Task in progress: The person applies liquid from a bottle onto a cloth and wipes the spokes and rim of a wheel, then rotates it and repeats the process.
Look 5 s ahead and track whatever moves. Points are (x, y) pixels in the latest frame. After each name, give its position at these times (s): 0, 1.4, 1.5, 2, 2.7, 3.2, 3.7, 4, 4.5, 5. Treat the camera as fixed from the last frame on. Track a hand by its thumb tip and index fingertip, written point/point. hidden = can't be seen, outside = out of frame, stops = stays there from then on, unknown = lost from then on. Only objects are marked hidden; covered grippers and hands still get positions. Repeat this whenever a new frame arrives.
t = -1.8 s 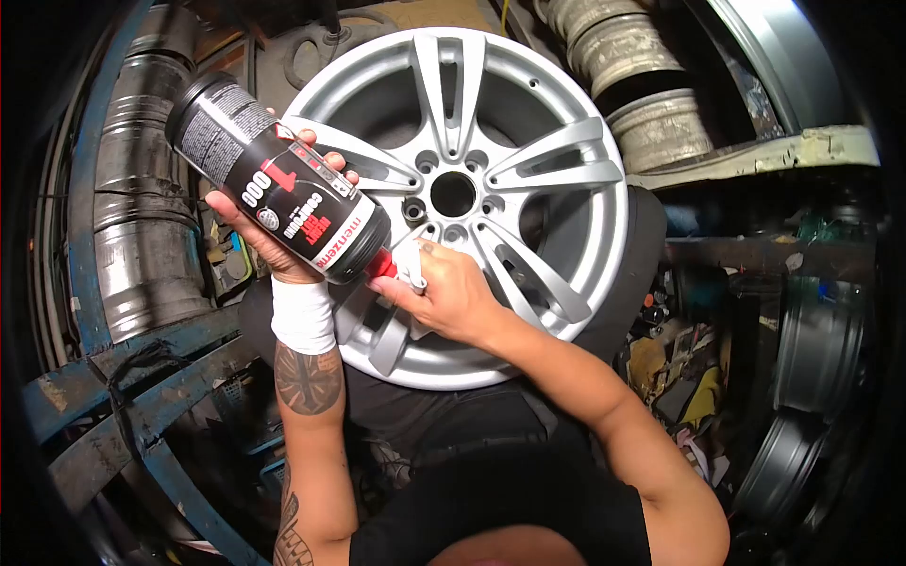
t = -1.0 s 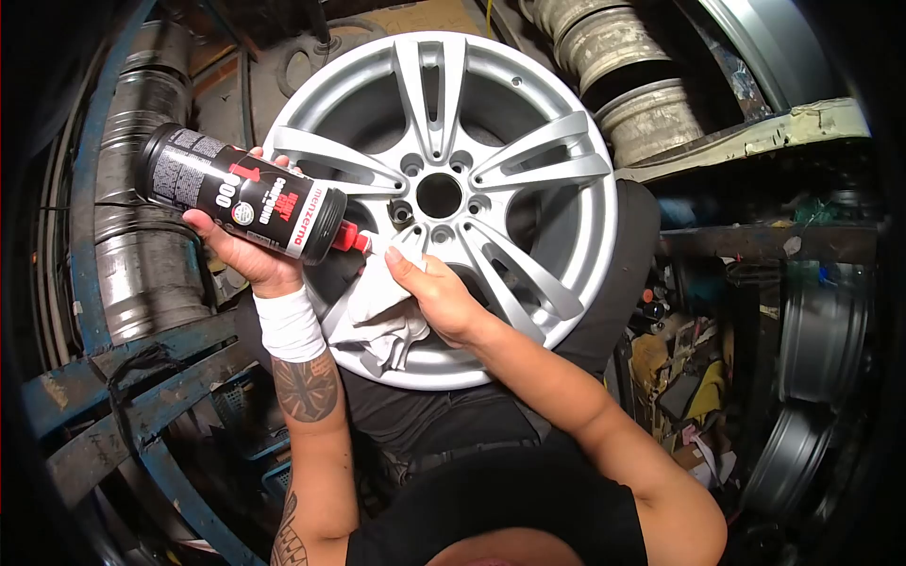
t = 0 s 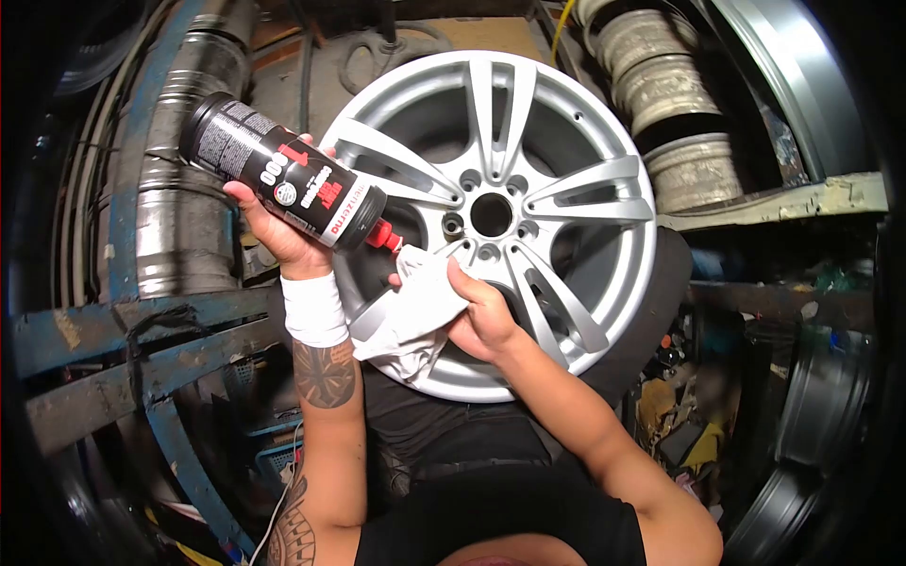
black polish bottle with red cap: (285, 173) (272, 192) (271, 192) stops
white polishing cloth: (415, 311) (419, 325) (417, 327) (524, 300) (525, 313) (520, 311) (517, 322) (539, 320) (543, 326) (629, 342)
left hand: (220, 194)/(284, 136) (241, 161)/(252, 174) (238, 160)/(247, 172) (511, 291)/(505, 234) (512, 324)/(491, 264) (523, 338)/(518, 296) (525, 350)/(519, 307) (541, 338)/(531, 292) (519, 310)/(523, 273) (585, 444)/(585, 442)
right hand: (453, 257)/(406, 258) (436, 276)/(397, 283) (437, 274)/(394, 282) (564, 263)/(517, 251) (561, 291)/(499, 279) (543, 314)/(496, 282) (559, 302)/(498, 294) (560, 327)/(520, 286) (577, 317)/(526, 295) (616, 350)/(598, 338)

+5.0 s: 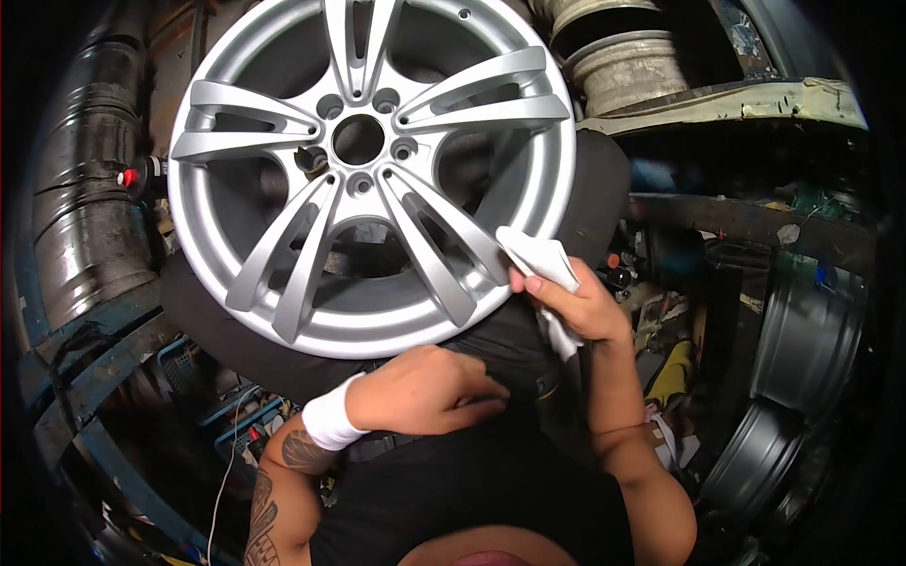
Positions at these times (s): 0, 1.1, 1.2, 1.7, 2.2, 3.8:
white polishing cloth: (544, 272) (484, 313) (577, 314) hidden hidden (472, 300)
left hand: (492, 408)/(496, 403) (455, 310)/(440, 295) (514, 380)/(536, 296) (550, 366)/(578, 320) (424, 400)/(450, 365) (310, 466)/(304, 465)
right hand: (526, 283)/(503, 268) (507, 321)/(508, 316) (500, 321)/(503, 318) (514, 315)/(513, 305) (489, 320)/(480, 292) (488, 320)/(498, 295)

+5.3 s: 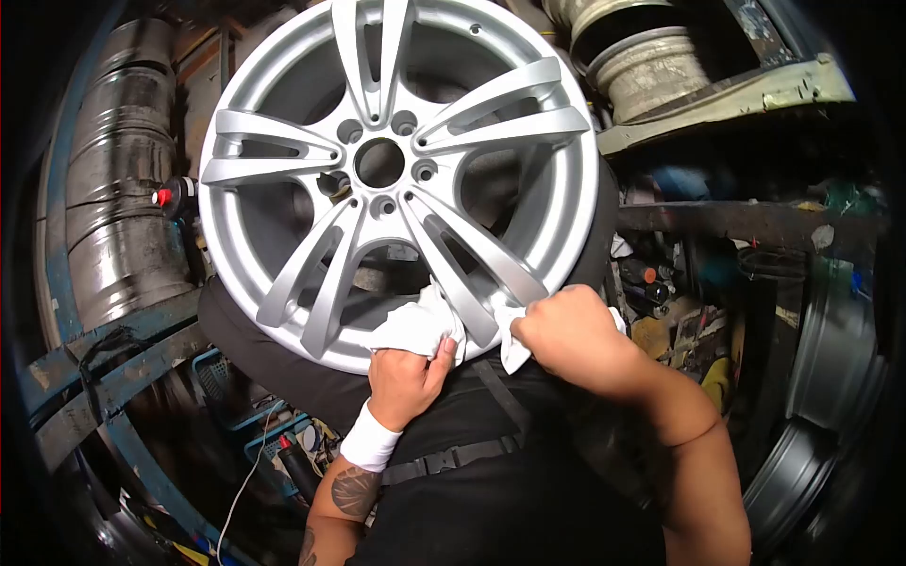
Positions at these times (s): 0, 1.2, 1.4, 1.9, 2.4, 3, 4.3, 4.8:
crumpled white rag: (420, 327) (417, 315) (419, 315) (416, 311) stops
left hand: (450, 341)/(442, 334) (451, 332)/(433, 342) stops

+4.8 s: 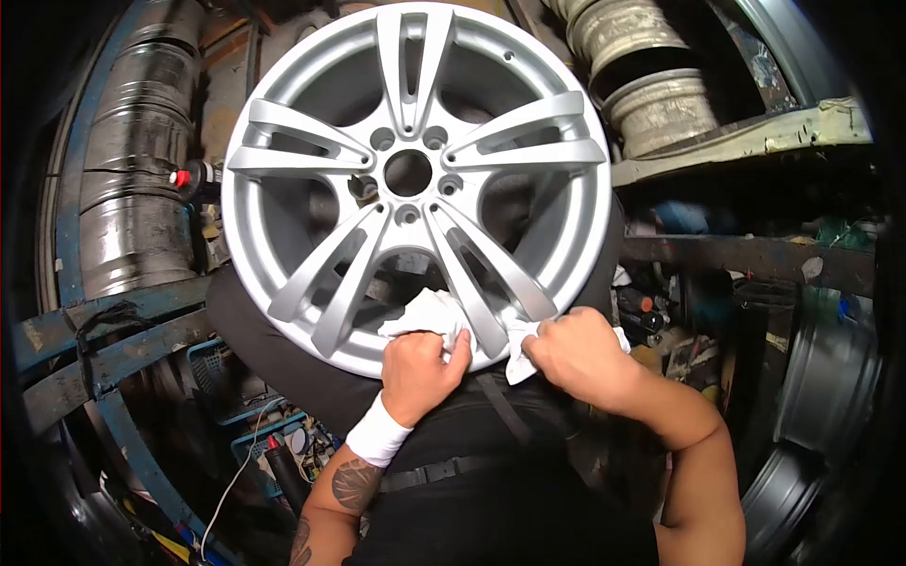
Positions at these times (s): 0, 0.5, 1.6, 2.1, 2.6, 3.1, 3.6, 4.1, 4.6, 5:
white polishing cloth: (521, 350) (514, 336) (528, 355) (509, 342) (519, 347) (509, 347) (508, 338) (452, 342) (465, 334) (467, 349)
crumpled white rag: (429, 316) (431, 312) (443, 310) (445, 309) (443, 311) (442, 317) (415, 315) (545, 349) (554, 346) (563, 359)
left hand: (467, 334)/(443, 355) (459, 329)/(440, 339) (463, 334)/(455, 335) (465, 337)/(456, 338) (464, 336)/(458, 331) (463, 336)/(453, 338) (430, 334)/(410, 340) (558, 398)/(535, 360) (556, 381)/(555, 340) (563, 390)/(559, 351)
right hand: (539, 344)/(542, 346) (534, 356)/(543, 345) (540, 377)/(554, 361) (521, 374)/(541, 350) (502, 380)/(524, 343) (517, 376)/(529, 346) (527, 368)/(535, 346) (512, 356)/(504, 331) (524, 355)/(506, 334) (538, 362)/(529, 345)

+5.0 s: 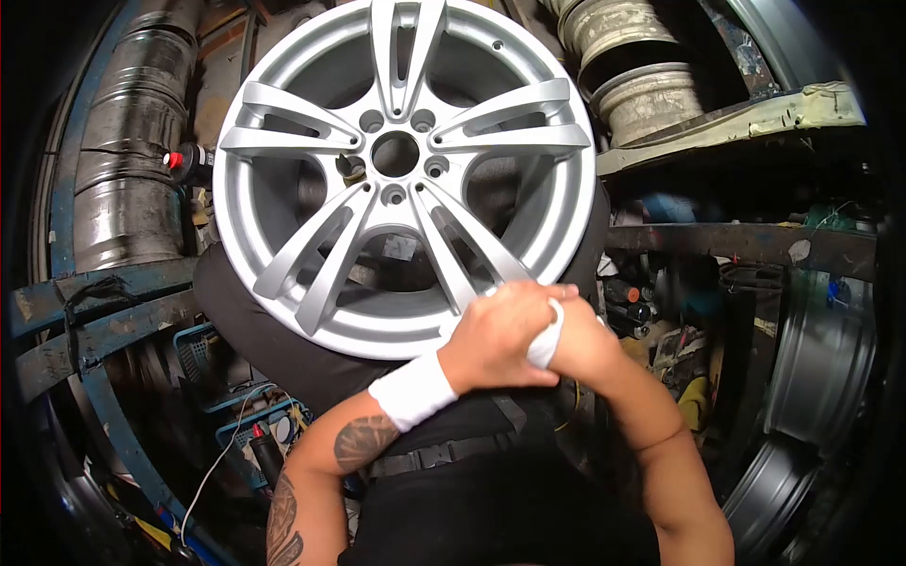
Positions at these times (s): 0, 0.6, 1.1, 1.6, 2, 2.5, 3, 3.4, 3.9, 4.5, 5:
white polishing cloth: (450, 327) (456, 324) (457, 327) (455, 332) (451, 322) (588, 335) (490, 322) stops
crumpled white rag: (546, 335) (547, 326) (552, 344) (547, 350) (543, 325) (487, 328) (470, 277) (441, 261) (422, 255) (426, 273) (429, 251)
left hand: (547, 369)/(542, 325) (548, 359)/(545, 314) (550, 364)/(552, 321) (548, 368)/(547, 327) (547, 357)/(545, 313) (513, 323)/(493, 314) (470, 285)/(459, 271) (450, 243)/(438, 235) (484, 293)/(474, 285) (426, 274)/(412, 272) (433, 255)/(420, 248)
right hand: (522, 341)/(513, 324) (510, 331)/(500, 316) (516, 332)/(508, 314) (507, 334)/(499, 315) (516, 329)/(509, 316) (507, 339)/(507, 331) (504, 344)/(509, 328) (502, 338)/(510, 328) (502, 330)/(508, 324) (497, 350)/(521, 325) (487, 360)/(522, 331)

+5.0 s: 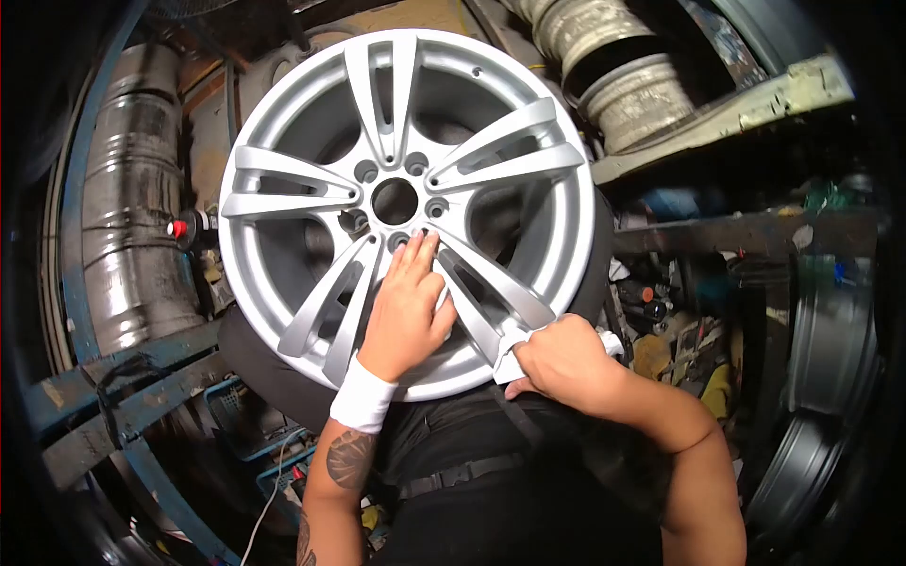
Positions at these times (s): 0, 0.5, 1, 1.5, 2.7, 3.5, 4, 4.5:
white polishing cloth: (511, 357) (510, 354) (514, 359) (517, 362) (514, 363) (585, 348) (593, 342) (602, 349)
crumpled white rag: (442, 297) (421, 299) (446, 327) (458, 335) (467, 330) (534, 302) (517, 338) (509, 340)
left hand: (446, 300)/(432, 296) (485, 332)/(473, 328) (449, 324)/(428, 335) (464, 339)/(458, 323) (479, 341)/(465, 308) (513, 334)/(527, 286) (543, 372)/(558, 351) (557, 380)/(554, 365)
right hand: (510, 391)/(540, 358) (512, 396)/(541, 363) (529, 392)/(544, 357) (520, 390)/(541, 358) (518, 385)/(539, 358) (582, 383)/(582, 364) (585, 369)/(586, 352) (587, 377)/(594, 358)

